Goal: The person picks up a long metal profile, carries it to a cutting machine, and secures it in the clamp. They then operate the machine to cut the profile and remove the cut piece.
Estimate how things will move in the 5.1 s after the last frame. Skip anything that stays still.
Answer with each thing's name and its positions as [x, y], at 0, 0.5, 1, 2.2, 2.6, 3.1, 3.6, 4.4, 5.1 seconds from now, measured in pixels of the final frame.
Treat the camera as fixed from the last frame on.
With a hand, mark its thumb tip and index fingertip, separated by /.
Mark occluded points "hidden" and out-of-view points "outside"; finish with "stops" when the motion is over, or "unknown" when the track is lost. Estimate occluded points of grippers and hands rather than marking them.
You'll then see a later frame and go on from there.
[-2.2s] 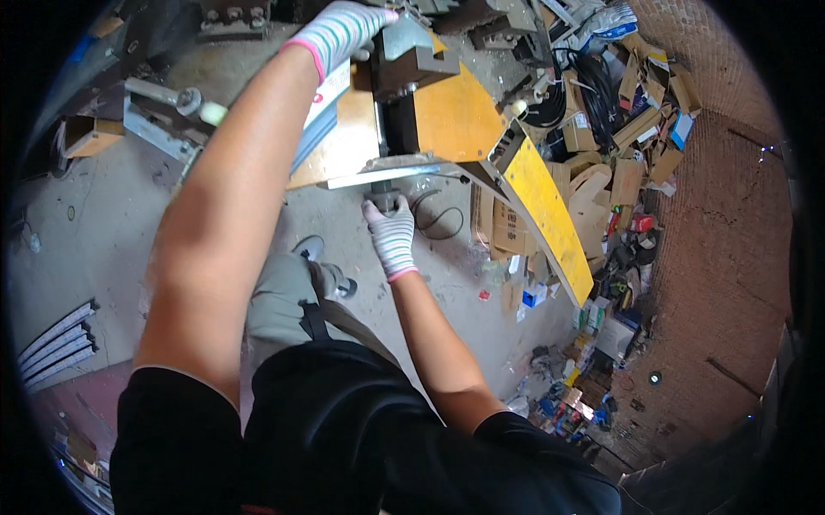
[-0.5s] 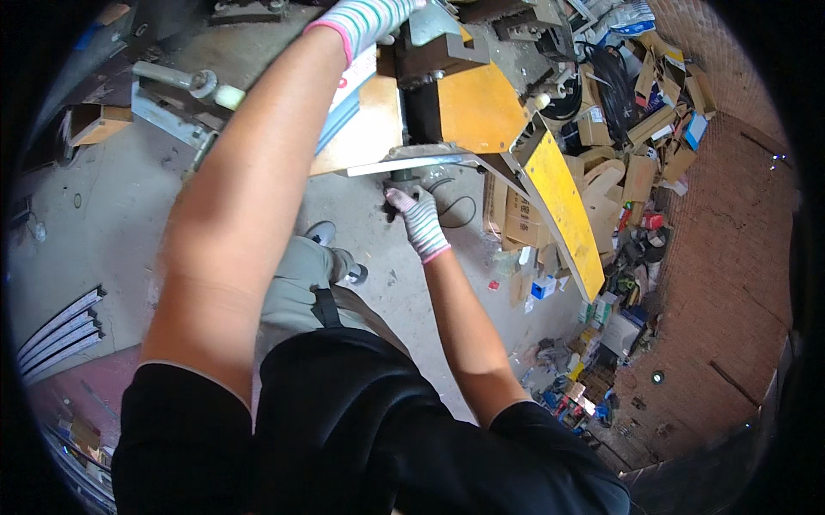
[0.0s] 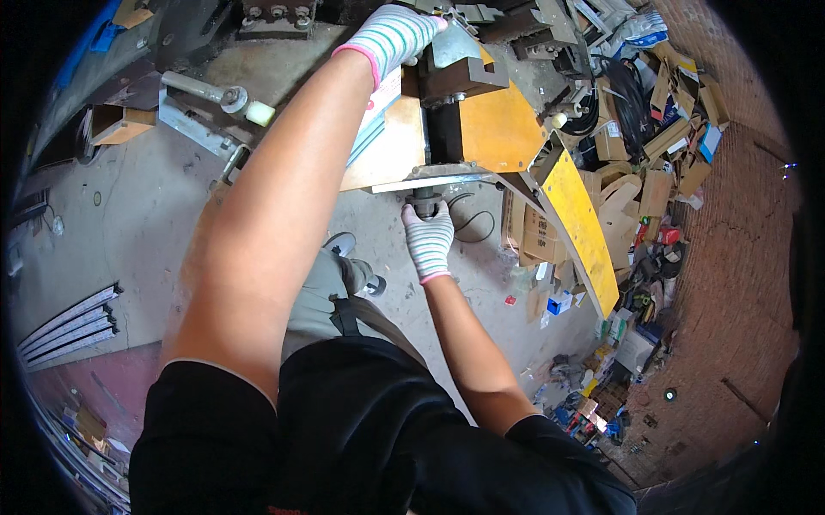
left hand: [453, 27]/[455, 37] [454, 27]/[457, 42] [439, 18]/[439, 33] [440, 17]/[420, 33] [434, 23]/[417, 35] stops

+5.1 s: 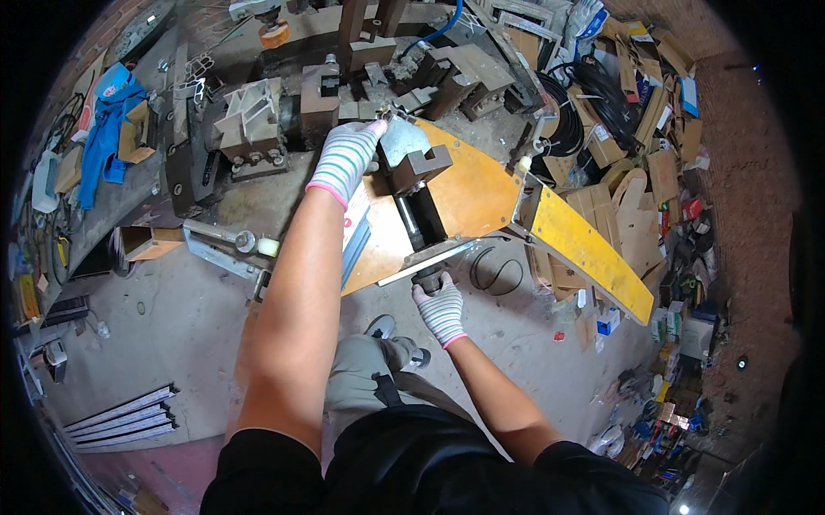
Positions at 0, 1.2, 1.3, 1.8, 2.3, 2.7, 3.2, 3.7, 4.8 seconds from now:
right hand: [420, 289]/[430, 279] [414, 289]/[414, 285] [415, 289]/[419, 283] [418, 284]/[424, 284] [414, 286]/[414, 282] stops

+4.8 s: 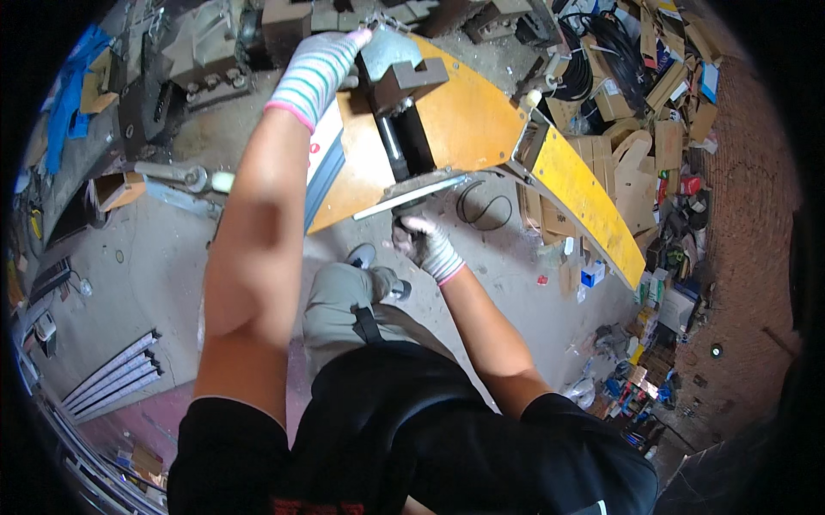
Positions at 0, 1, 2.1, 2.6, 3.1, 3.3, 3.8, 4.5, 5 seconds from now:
small aluminum corner bracket: [380, 23] [378, 41] stops
left hand: [367, 29]/[358, 45] [367, 48]/[363, 63] [363, 53]/[366, 62] [364, 58]/[361, 69] [363, 57]/[358, 63] [365, 57]/[361, 66] [364, 54]/[363, 68] [365, 52]/[365, 66] [364, 49]/[354, 62]
right hand: [401, 218]/[398, 216] [398, 238]/[394, 233] [392, 244]/[396, 235] [389, 250]/[398, 237] [388, 248]/[397, 230] [394, 250]/[394, 233] [395, 248]/[397, 234] [393, 244]/[394, 240] [408, 239]/[413, 230]

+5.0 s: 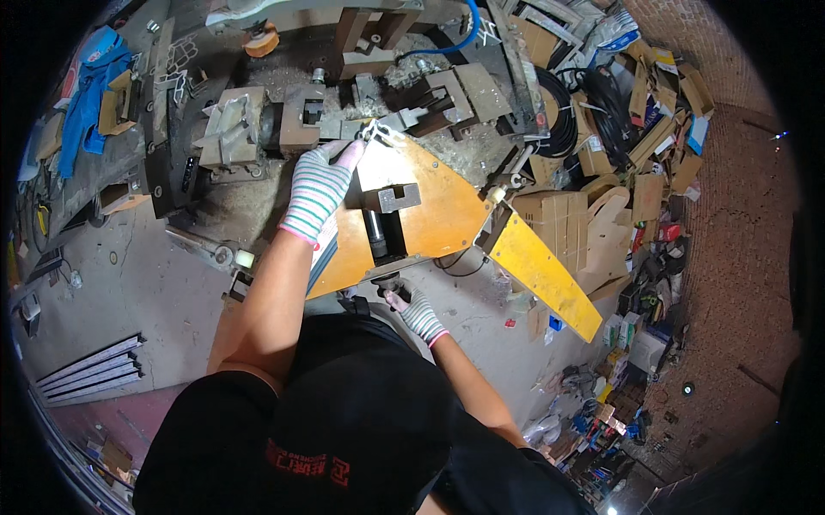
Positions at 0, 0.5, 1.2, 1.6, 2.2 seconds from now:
small aluminum corner bracket: [373, 133] [379, 144] [424, 283] [437, 325] [563, 331]
left hand: [360, 145]/[351, 148] [362, 155]/[341, 148] [474, 241]/[452, 242] [438, 332]/[433, 324] [559, 336]/[563, 332]
right hand: [383, 295]/[388, 285] [410, 319]/[417, 313] [411, 359]/[418, 353] [400, 416]/[396, 415] [457, 390]/[453, 386]

